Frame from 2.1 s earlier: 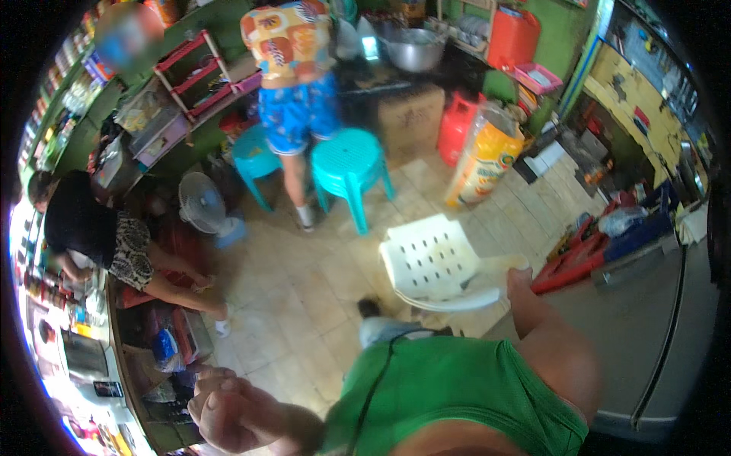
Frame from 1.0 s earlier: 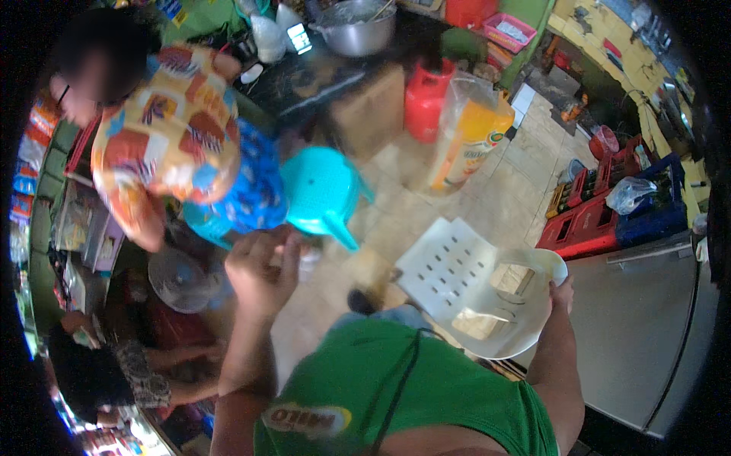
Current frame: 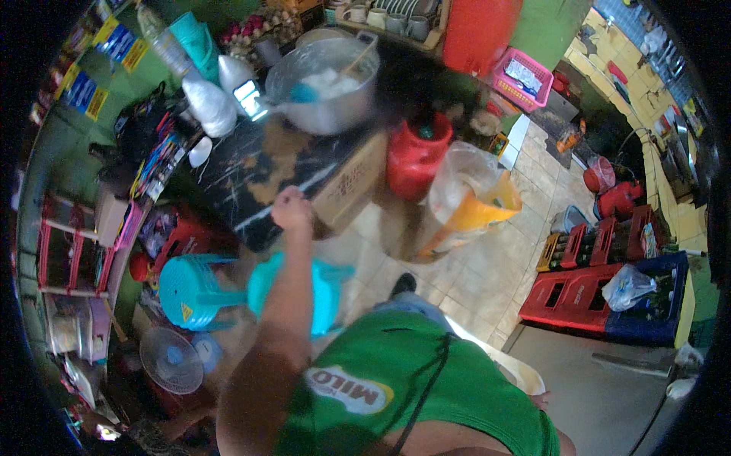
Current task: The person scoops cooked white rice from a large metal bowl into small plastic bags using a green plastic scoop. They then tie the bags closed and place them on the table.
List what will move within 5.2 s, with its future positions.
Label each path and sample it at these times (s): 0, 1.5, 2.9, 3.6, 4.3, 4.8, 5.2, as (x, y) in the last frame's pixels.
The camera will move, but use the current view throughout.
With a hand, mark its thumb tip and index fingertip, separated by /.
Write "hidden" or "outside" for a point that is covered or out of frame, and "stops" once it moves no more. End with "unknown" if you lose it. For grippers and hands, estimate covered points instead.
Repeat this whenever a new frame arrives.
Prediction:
teal plastic scoop: (304, 93) (307, 98) (274, 68) (279, 72) stops
wooden rice paddle: (358, 60) (345, 70) (334, 80) (340, 76) (341, 61) (354, 81) (347, 94)
left hand: (294, 191)/(296, 188) (318, 111)/(304, 115) (271, 84)/(263, 88) (277, 91)/(270, 93) stops
right hand: (528, 391)/(545, 391) (362, 65)/(359, 67) (347, 75)/(344, 75) (356, 69)/(360, 68) (357, 54)/(353, 54) (376, 76)/(371, 77) (365, 92)/(362, 94)

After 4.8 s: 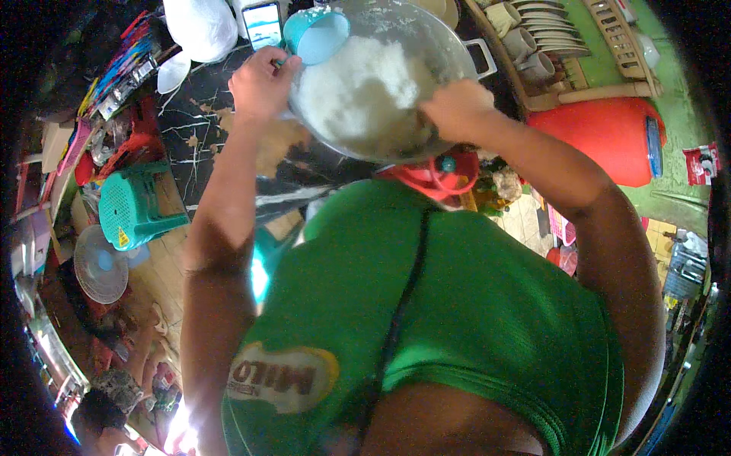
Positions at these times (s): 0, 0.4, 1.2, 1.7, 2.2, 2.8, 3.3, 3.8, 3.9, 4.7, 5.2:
teal plastic scoop: (316, 35) (313, 36) hidden hidden (344, 113) (346, 98) (359, 76) (344, 55) (337, 43) (291, 45) (291, 52)
wooden rice paddle: (413, 112) (391, 126) (395, 69) (385, 72) (387, 88) (378, 83) (393, 67) (410, 72) (419, 76) (356, 93) (392, 119)
left hand: (296, 62)/(281, 61) (296, 61)/(279, 62) (324, 83)/(319, 78) (341, 95)/(325, 96) (348, 88)/(324, 90) (338, 87)/(328, 89) (338, 70)/(333, 74) (313, 67)/(310, 71) (306, 62)/(304, 69) (257, 64)/(262, 67) (257, 77)/(259, 71)
right hand: (447, 123)/(439, 114) (417, 138)/(410, 131) (421, 74)/(420, 72) (406, 89)/(408, 90) (404, 104)/(398, 95) (402, 106)/(382, 80) (443, 122)/(413, 78) (460, 131)/(438, 91) (471, 122)/(450, 83) (389, 100)/(374, 93) (423, 115)/(397, 112)

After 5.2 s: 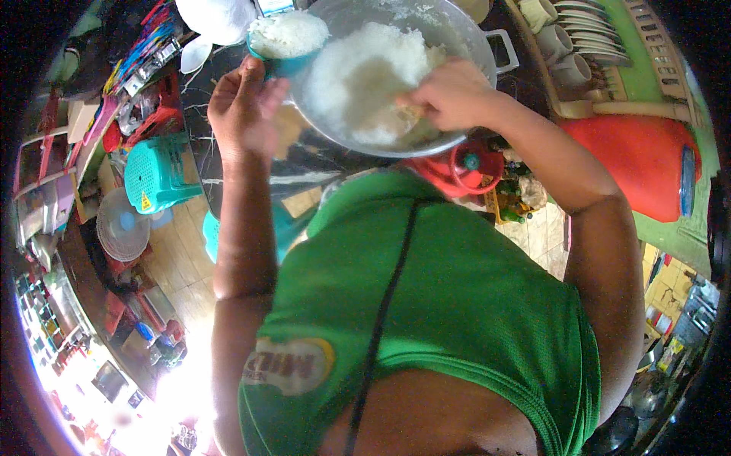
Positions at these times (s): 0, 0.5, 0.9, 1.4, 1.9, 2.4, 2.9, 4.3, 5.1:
teal plastic scoop: (287, 43) (324, 37) (368, 45) (373, 53) (358, 46) (350, 39) (342, 47) (358, 79) (359, 80)
wooden rice paddle: (400, 112) (423, 70) (412, 5) (397, 35) (424, 41) (389, 29) (420, 14) (432, 61) (432, 61)
left hand: (251, 70)/(256, 63) (287, 44)/(290, 47) (334, 45)/(331, 48) (331, 54)/(335, 56) (316, 49)/(320, 50) (323, 47)/(315, 48) (302, 55)/(300, 64) (313, 93)/(311, 86) (214, 268)/(212, 265)
right hand: (433, 109)/(406, 105) (469, 70)/(443, 55) (463, 35)/(447, 4) (471, 79)/(434, 44) (501, 96)/(469, 58) (451, 60)/(434, 38) (467, 47)/(454, 16) (379, 9)/outside outside

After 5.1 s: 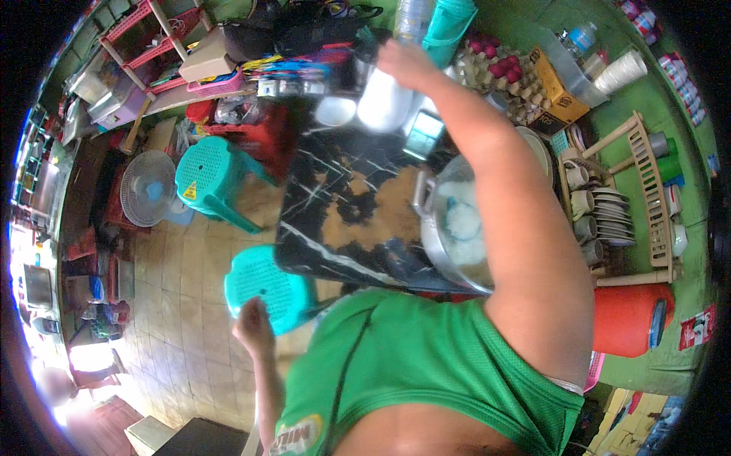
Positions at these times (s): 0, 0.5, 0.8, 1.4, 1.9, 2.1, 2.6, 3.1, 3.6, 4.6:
clear plastic bag: hidden hidden (479, 154) (396, 159) (392, 223) (408, 231) (463, 197) (470, 216) (421, 226) (320, 272)
left hand: (259, 303)/(257, 299) (263, 240)/(235, 222) (365, 158)/(310, 108) (330, 172)/(315, 169) (433, 264)/(420, 260) (394, 253)/(383, 251) (449, 229)/(441, 212) (419, 212)/(419, 199) (390, 245)/(382, 223) (278, 288)/(264, 276)
right hand: (391, 66)/(387, 63) outside (589, 76)/(586, 83) (499, 169)/(519, 119) (413, 178)/(400, 165) (434, 186)/(419, 183) (493, 189)/(481, 178) (505, 239)/(485, 209) (473, 226)/(455, 206) (370, 247)/(348, 238)

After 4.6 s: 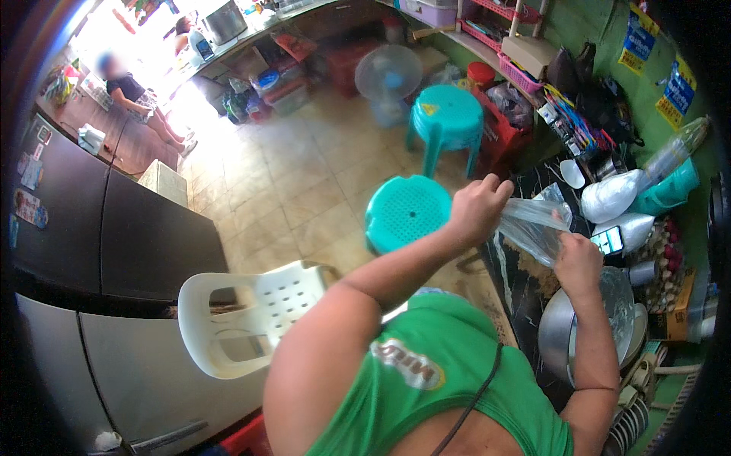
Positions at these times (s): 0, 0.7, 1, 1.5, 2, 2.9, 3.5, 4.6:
clear plastic bag: (533, 228) (579, 239) (582, 239) (600, 255) (599, 279) (607, 287) (603, 256) (595, 221)
left hand: (501, 207)/(508, 190) (547, 237)/(563, 214) (543, 229)/(556, 203) (568, 271)/(589, 255) (584, 272)/(608, 245) (581, 296)/(593, 291) (574, 252)/(589, 226) (575, 239)/(574, 217)
right hand: (567, 248)/(562, 231) (589, 265)/(593, 252) (596, 275)/(609, 231) (612, 280)/(624, 234) (597, 316)/(605, 268) (617, 304)/(617, 288) (632, 314)/(639, 291) (606, 337)/(607, 320)

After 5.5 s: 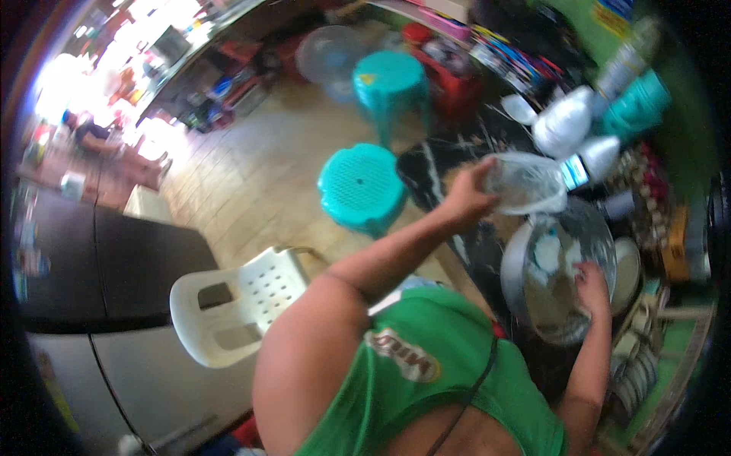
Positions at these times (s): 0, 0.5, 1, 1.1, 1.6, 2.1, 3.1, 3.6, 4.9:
teal plastic scoop: (547, 252) (547, 252) (543, 247) (544, 248) (549, 257) (608, 260) (603, 277) (597, 275) (562, 290)
clear plastic bag: (525, 184) (493, 156) (513, 189) (493, 183) (501, 159) (564, 198) (569, 247) (554, 255) (544, 287)
left hand: (492, 194)/(492, 160) (464, 173)/(466, 142) (482, 199)/(490, 160) (464, 196)/(469, 157) (464, 174)/(464, 137) (535, 200)/(558, 158) (556, 248)/(569, 217) (551, 245)/(569, 225) (552, 275)/(574, 250)
right hand: (581, 274)/(579, 265) (582, 276)/(578, 264) (556, 233)/(546, 228) (559, 235)/(551, 230) (563, 269)/(569, 256) (626, 284)/(629, 280) (614, 306)/(620, 303) (608, 299)/(614, 300) (561, 269)/(561, 265)

